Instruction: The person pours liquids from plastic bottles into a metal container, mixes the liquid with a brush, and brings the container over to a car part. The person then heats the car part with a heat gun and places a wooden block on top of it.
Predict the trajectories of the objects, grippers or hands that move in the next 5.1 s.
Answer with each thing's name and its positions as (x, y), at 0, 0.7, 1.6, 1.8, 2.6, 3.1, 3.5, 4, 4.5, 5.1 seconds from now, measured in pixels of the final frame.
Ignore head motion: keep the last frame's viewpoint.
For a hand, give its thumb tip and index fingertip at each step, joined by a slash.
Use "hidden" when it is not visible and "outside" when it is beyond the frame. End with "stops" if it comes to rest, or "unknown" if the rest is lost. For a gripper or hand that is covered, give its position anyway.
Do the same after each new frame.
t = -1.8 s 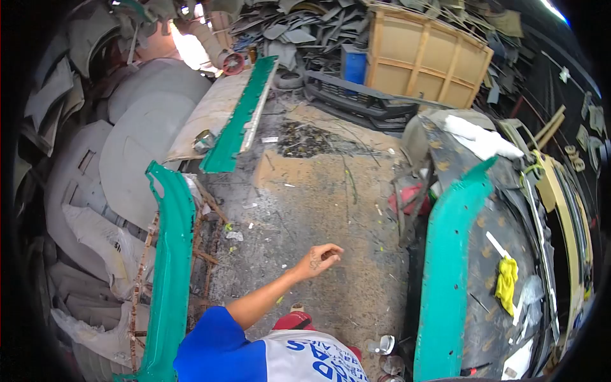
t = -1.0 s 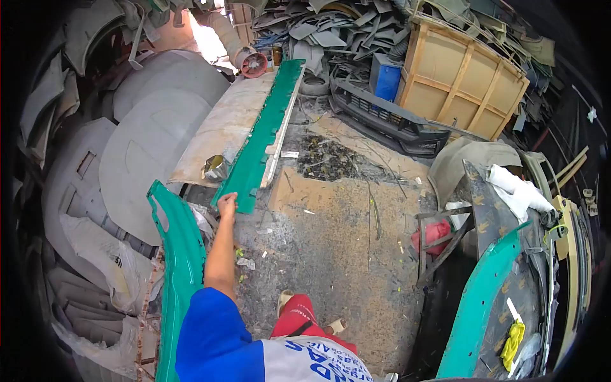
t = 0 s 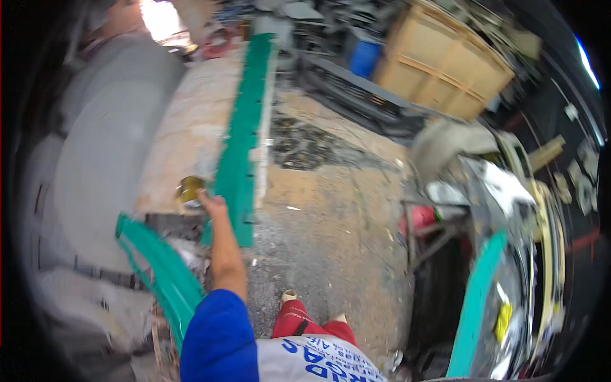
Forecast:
open metal can: (192, 194) (199, 187) (270, 196) (314, 202) (487, 308) (492, 346) (483, 358) stops
small paintbrush with orange ferrule: hidden (192, 182) (258, 180) (309, 178) (497, 290) (497, 345) (489, 358) (493, 346) stops
left hand: (198, 189)/(204, 189) (226, 171)/(227, 170) (261, 200)/(266, 205) (302, 198)/(308, 207) (490, 301)/(478, 302) (502, 336)/(496, 338) (493, 348)/(487, 350) (485, 355)/(478, 358) (483, 360)/(477, 360) (479, 362)/(472, 358)

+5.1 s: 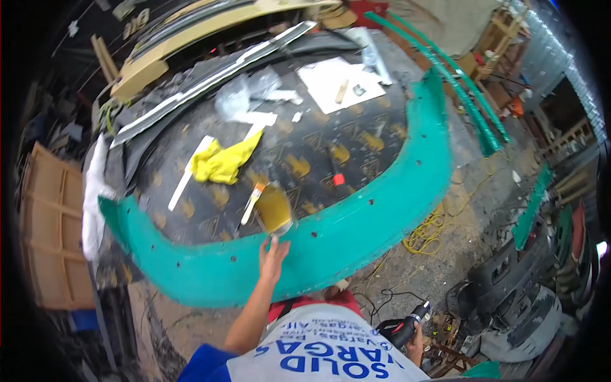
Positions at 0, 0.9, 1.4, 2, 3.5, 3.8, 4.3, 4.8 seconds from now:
open metal can: (274, 210) (274, 210) (274, 210) (274, 210) (259, 220) stops
black heat gun: (409, 327) (434, 299) (433, 291) (422, 302) (413, 310) stops
flat wooden block: (342, 91) (347, 90) (337, 147) (297, 234) (296, 234) (296, 234) (307, 230) (308, 218)
left hand: (275, 242)/(274, 240) (341, 104)/(331, 99) (318, 164)/(309, 160) (281, 255)/(274, 244) (249, 238)/(256, 249) (264, 252)/(265, 262) (305, 236)/(305, 225) (306, 227)/(308, 212)
right hand: (416, 323)/(411, 322) (433, 291)/(428, 293) (441, 285)/(434, 285) (425, 302)/(418, 303) (414, 311)/(408, 313) stops

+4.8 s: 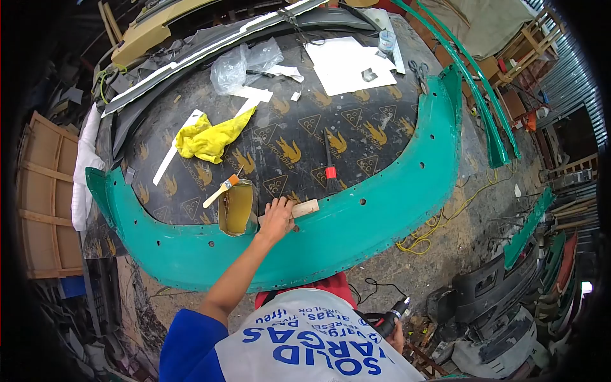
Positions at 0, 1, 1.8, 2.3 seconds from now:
open metal can: (237, 208) (237, 208) (256, 195) (278, 191)
small paintbrush with orange ferrule: (221, 191) (220, 190) (232, 185) (258, 175)
left hand: (289, 221)/(292, 206) (233, 238)/(232, 234) (259, 226)/(257, 220) (280, 223)/(278, 219)

